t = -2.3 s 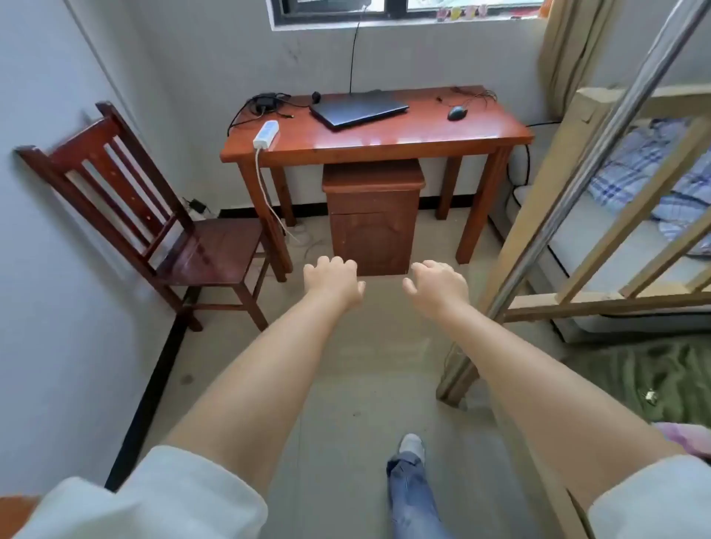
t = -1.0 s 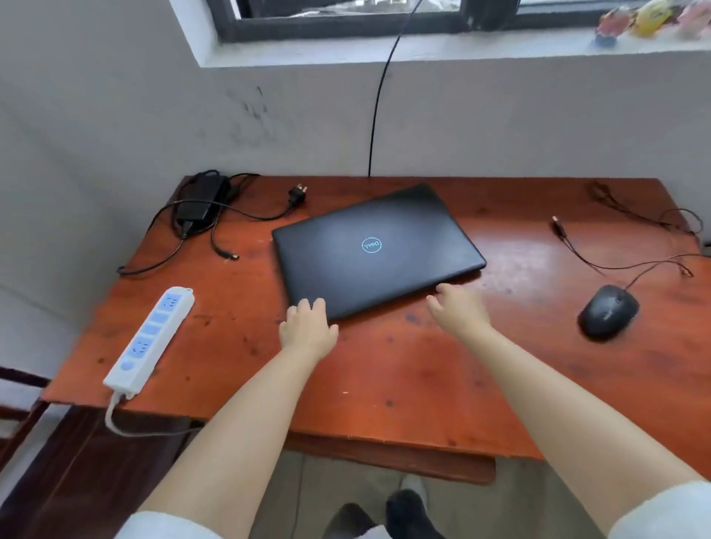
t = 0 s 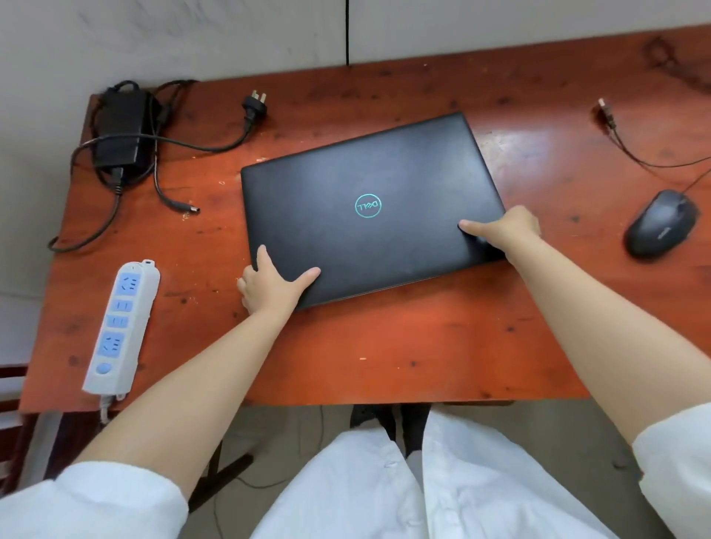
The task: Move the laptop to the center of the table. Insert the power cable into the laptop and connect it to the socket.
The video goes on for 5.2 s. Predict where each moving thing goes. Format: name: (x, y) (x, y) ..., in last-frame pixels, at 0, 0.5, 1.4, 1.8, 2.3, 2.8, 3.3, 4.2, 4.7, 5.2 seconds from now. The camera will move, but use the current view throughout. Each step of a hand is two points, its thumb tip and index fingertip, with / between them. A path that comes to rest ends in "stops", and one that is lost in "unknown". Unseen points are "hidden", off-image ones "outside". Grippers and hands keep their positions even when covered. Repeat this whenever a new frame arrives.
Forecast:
black Dell laptop: (370, 209) (401, 267) (407, 257) stops
black charger cable with barrel connector: (181, 207) (181, 207) (181, 207) (181, 207) (181, 207) (190, 208) (213, 195) (266, 210) (273, 209) (275, 207)
left hand: (315, 266)/(258, 247) (332, 319)/(282, 286) (340, 307)/(288, 276) (330, 305)/(288, 279) (219, 233)/(211, 219) (175, 178)/(186, 168) (187, 196)/(185, 194) (247, 219)/(242, 217) (263, 205)/(264, 205) (243, 226)/(242, 221)
right hand: (456, 224)/(491, 232) (502, 312)/(531, 323) (507, 294)/(541, 298) (473, 295)/(496, 268) (279, 223)/(293, 206) (279, 206)/(294, 190) (301, 217)/(301, 197) (284, 216)/(303, 205) stops

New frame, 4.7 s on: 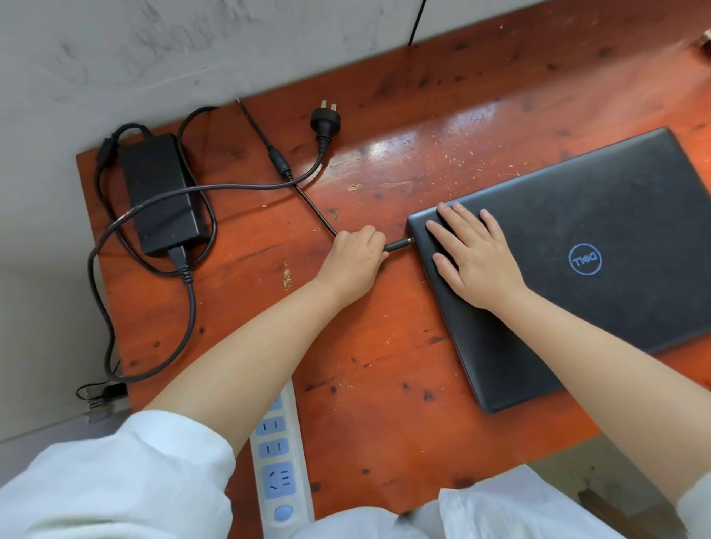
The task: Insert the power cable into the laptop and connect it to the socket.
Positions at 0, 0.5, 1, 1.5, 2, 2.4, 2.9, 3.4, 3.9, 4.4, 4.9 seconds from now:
black power cord with three-pin plug: (324, 121) (324, 121) (324, 121) (329, 139) (339, 276) (261, 386) (243, 408) (246, 389) (249, 392) (241, 389) (237, 389)
left hand: (385, 244)/(375, 242) (364, 275)/(371, 271) (398, 238)/(379, 236) (350, 161)/(313, 135) (333, 277)/(325, 261) (256, 411)/(238, 398) (229, 428)/(208, 421) (234, 397)/(217, 400) (244, 396)/(218, 406) (231, 403)/(211, 398) (227, 403)/(212, 393)
right hand: (436, 254)/(433, 232) (435, 255)/(432, 231) (436, 255)/(433, 233) (429, 260)/(436, 237) (432, 252)/(437, 230) (384, 332)/(386, 293) (361, 396)/(363, 355) (360, 397)/(363, 355) (361, 399)/(363, 356) stops

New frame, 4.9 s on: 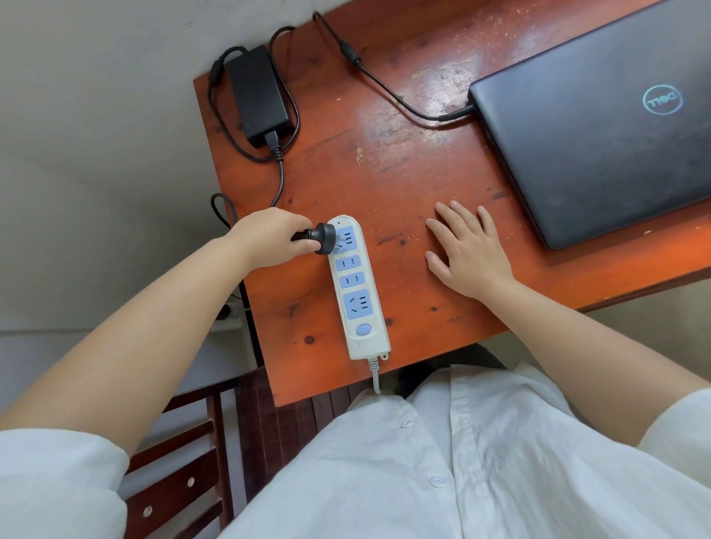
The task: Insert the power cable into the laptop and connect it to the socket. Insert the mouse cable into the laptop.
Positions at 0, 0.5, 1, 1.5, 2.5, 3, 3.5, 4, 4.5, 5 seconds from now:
black power cord with three-pin plug: (322, 238) (326, 239) (341, 236) (349, 236) hidden hidden hidden hidden (483, 155) (483, 155)
left hand: (316, 238)/(303, 237) (324, 237)/(301, 250) (331, 231)/(313, 245) (336, 232)/(326, 245) outside outside outside outside outside outside
right hand: (429, 251)/(431, 221) (429, 252)/(430, 220) (429, 254)/(431, 221) (429, 253)/(432, 224) outside outside outside outside outside outside

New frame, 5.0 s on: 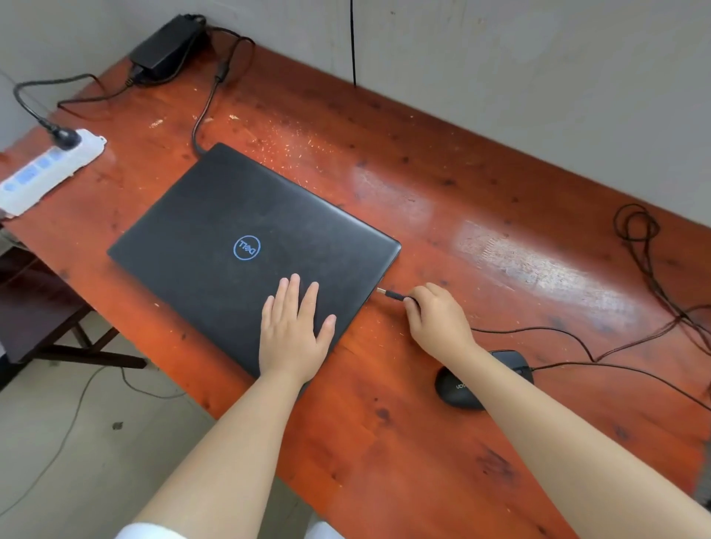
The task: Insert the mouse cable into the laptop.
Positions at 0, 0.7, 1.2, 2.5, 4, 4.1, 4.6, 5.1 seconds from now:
black computer mouse: (480, 380) (480, 380) (480, 380) (480, 380) (386, 425) (390, 421) (394, 427) (394, 427)
left hand: (327, 311)/(309, 277) (326, 311)/(309, 278) (324, 311)/(308, 279) (325, 313)/(308, 281) (262, 382)/(258, 354) (251, 379)/(249, 352) (103, 408)/(120, 374) (61, 318)/(79, 285)
right hand: (406, 295)/(408, 309) (403, 283)/(408, 303) (406, 290)/(415, 296) (395, 285)/(403, 288) (404, 425)/(351, 409) (408, 426)/(355, 407) (238, 429)/(235, 383) (125, 329)/(152, 301)

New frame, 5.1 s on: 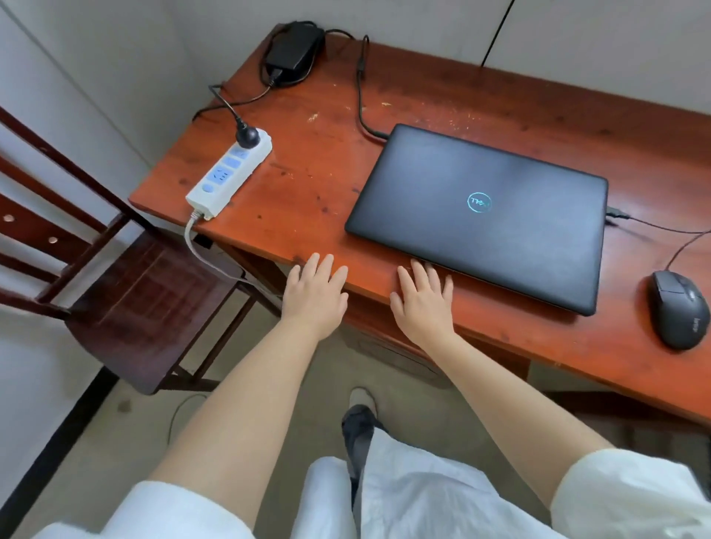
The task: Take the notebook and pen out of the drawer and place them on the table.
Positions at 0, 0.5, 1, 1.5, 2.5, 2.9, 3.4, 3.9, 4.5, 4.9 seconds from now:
red-brown wooden drawer: hidden hidden (399, 351) (405, 347) (407, 349) (397, 378) (392, 383) (387, 388) (397, 374) (397, 374)
gray ring-bound notebook: hidden hidden hidden hidden hidden (390, 359) (390, 359) (390, 359) (381, 374) (382, 373)
left hand: (344, 289)/(341, 259) (337, 344)/(346, 320) (343, 360)/(342, 340) (361, 334)/(338, 312) (358, 325)/(328, 306) (344, 356)/(319, 330) (346, 367)/(352, 356) (328, 392)/(334, 381) (359, 366)/(352, 343) (363, 365)/(350, 332)
right hand: (394, 292)/(401, 266) (409, 374)/(423, 349) (422, 402)/(440, 391) (453, 367)/(492, 382) (492, 383)/(499, 378) (488, 416)/(496, 416) (380, 385)/(402, 387) (367, 419)/(386, 416) (394, 401)/(392, 392) (394, 397)/(394, 398)

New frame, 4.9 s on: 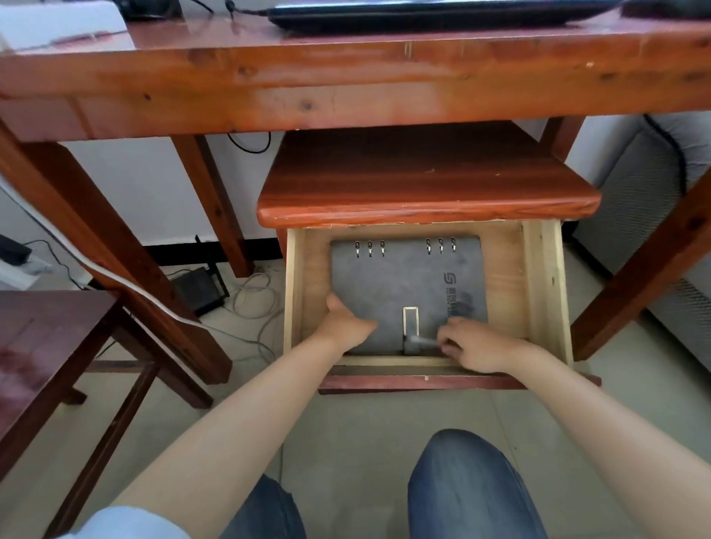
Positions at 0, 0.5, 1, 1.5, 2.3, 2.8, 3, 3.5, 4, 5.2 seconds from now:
red-brown wooden drawer: (424, 309) (424, 309) (424, 309) (424, 309) (421, 310) (430, 291) (422, 269) (413, 259) hidden hidden
gray ring-bound notebook: (408, 295) (408, 297) (432, 291) (418, 195) (410, 186) (421, 153) (423, 141) (422, 140) outside outside
silver-white pen: (431, 342) (483, 288) (540, 283) (553, 162) (456, 395) (437, 326) (423, 290) (417, 275) (462, 174) outside
left hand: (371, 320)/(329, 292) (364, 312)/(332, 315) (374, 295)/(322, 275) (380, 254)/(335, 181) (398, 218)/(380, 181) (406, 168)/(374, 146) (408, 154)/(374, 133) (397, 146)/(380, 126) outside/(300, 11) (232, 2)/outside
right hand: (440, 343)/(440, 349) (452, 307)/(473, 308) (494, 296)/(518, 331) (509, 184)/(513, 211) (484, 427)/(496, 414) (444, 337)/(463, 321) (421, 313)/(433, 297) (417, 277)/(426, 253) (475, 171)/(482, 179) outside

